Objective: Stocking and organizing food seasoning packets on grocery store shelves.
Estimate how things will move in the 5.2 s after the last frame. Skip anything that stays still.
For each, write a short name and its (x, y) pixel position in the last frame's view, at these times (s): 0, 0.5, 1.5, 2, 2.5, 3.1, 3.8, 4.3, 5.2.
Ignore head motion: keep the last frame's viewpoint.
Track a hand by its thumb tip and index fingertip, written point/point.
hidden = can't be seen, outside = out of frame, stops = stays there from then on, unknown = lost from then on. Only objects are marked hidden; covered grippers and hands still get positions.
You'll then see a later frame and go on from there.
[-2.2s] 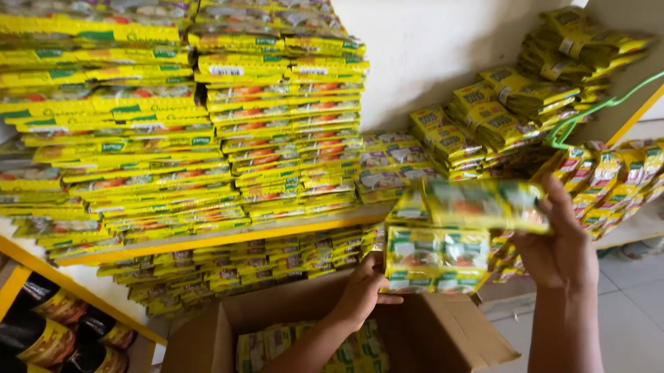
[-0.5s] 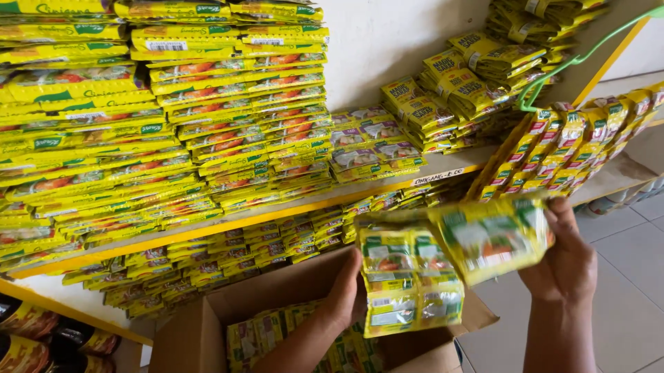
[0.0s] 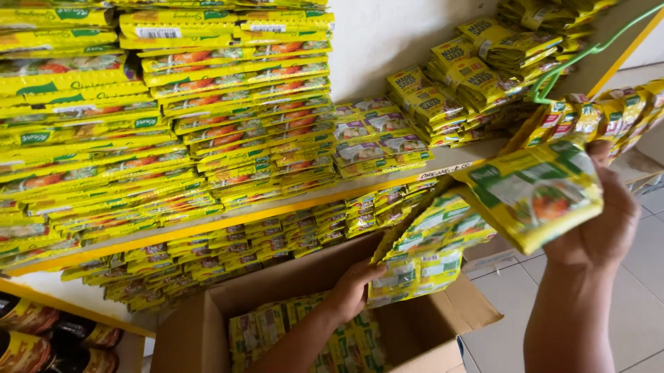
green and yellow Knorr sachet strip: (472, 220) (492, 242) (432, 256) (370, 242) (370, 178) (415, 262) (407, 256) (396, 210) (388, 159)
left hand: (381, 271)/(395, 267) (364, 246)/(372, 229) (317, 235)/(368, 224) (311, 229)/(333, 210) (325, 128)/(345, 102) (316, 208)/(321, 190) (381, 254)/(381, 233) (376, 193)/(375, 173) (402, 237)/(388, 184)

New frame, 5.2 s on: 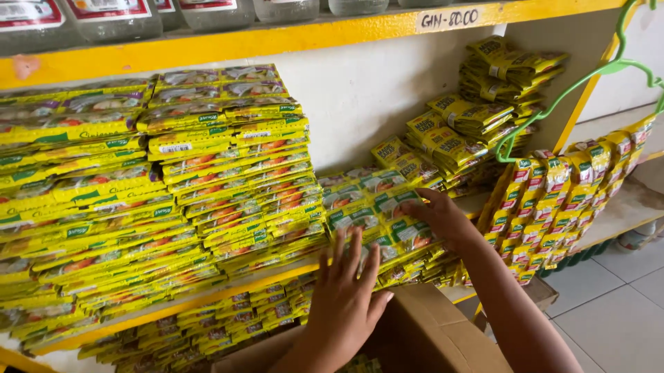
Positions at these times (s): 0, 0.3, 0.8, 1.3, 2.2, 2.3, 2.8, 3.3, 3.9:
green and yellow Knorr sachet strip: (376, 214) (368, 204) (362, 199) stops
left hand: (389, 288)/(371, 238) (356, 255)/(362, 220) (354, 248)/(360, 218) (353, 235)/(351, 221) outside outside outside outside outside/(335, 362)
right hand: (405, 203)/(399, 200) (399, 194)/(395, 194) (405, 231)/(402, 215) (400, 219)/(397, 202) outside outside outside outside outside/(337, 364)

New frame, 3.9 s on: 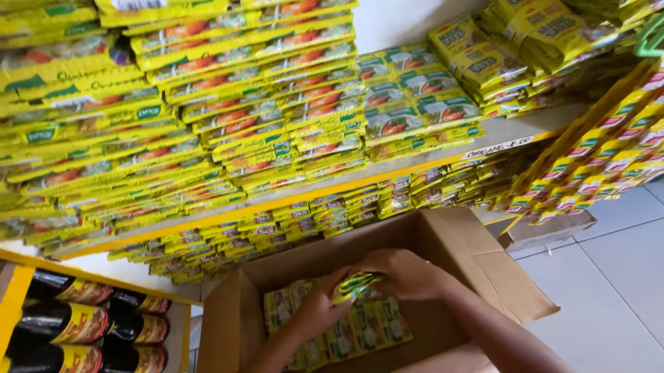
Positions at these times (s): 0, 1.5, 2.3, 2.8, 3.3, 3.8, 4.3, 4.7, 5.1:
green and yellow Knorr sachet strip: (356, 287) (352, 297) (396, 298) (434, 253) (479, 89) (409, 86) (411, 77) (407, 81) (405, 72)
left hand: (353, 300)/(352, 270) (348, 313)/(352, 314) (373, 259)/(369, 220) (379, 263)/(384, 232) (399, 165)/(388, 128) (397, 177)/(381, 132) (403, 153)/(415, 122) (398, 141)/(408, 110) (395, 139)/(407, 111)
right hand: (375, 294)/(355, 272) (408, 356)/(397, 283) (422, 280)/(409, 260) (472, 228)/(454, 209) (519, 66)/(514, 47) (438, 54)/(440, 33) (427, 57)/(430, 46) (424, 64)/(431, 57) (425, 56)/(433, 61)

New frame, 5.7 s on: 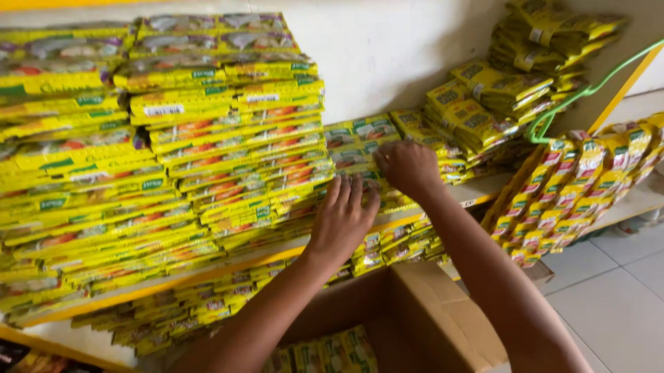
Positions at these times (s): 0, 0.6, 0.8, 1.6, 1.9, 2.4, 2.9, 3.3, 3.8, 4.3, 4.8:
green and yellow Knorr sachet strip: (337, 352) (337, 352) outside outside outside (331, 350) (347, 348) (336, 343) (335, 341) (356, 341) (419, 150)
left hand: (366, 205)/(369, 186) (316, 361)/(309, 364) outside/(301, 366) (328, 364)/(313, 342) (337, 366)/(333, 342) (319, 358)/(327, 339) (320, 367)/(331, 340) (330, 355)/(330, 331) (313, 345)/(313, 329) (303, 353)/(327, 323) (379, 260)/(370, 205)
right hand: (377, 153)/(387, 158) (363, 326)/(351, 324) (357, 339)/(350, 331) (366, 354)/(348, 322) (362, 368)/(344, 337) (361, 351)/(356, 332) (369, 330)/(359, 299) (355, 344)/(348, 321) (352, 334)/(341, 313) (386, 325)/(377, 291) (463, 143)/(453, 129)

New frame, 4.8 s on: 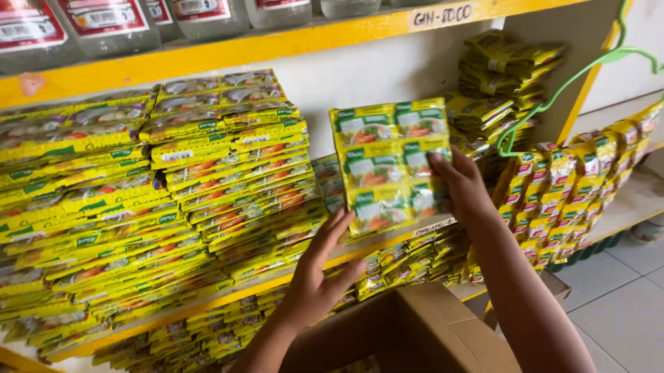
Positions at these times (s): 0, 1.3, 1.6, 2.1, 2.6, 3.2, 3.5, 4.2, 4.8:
green and yellow Knorr sachet strip: (394, 166) (359, 180) (354, 180) (353, 182) (352, 196) stops
left hand: (362, 263)/(351, 215) (338, 227)/(342, 210) (337, 224)/(339, 207) (341, 227)/(341, 209) (341, 248)/(345, 225) outside outside outside outside
right hand: (434, 156)/(425, 145) (378, 160)/(378, 162) (369, 172)/(376, 167) (347, 174)/(346, 167) (360, 175)/(363, 163) (354, 367)/(350, 361) (373, 372)/(368, 362) outside/(379, 366) outside/(364, 363)

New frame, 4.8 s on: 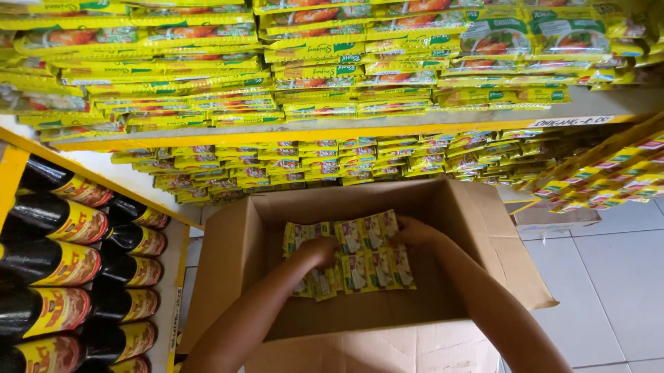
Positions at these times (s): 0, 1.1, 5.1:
purple and yellow Knorr sachet strip: (351, 257) (525, 365) (528, 208)
left hand: (333, 263)/(338, 252) (363, 238)/(366, 208) unknown
right hand: (390, 243)/(383, 229) (439, 195)/(428, 189) (584, 122)/(552, 135)

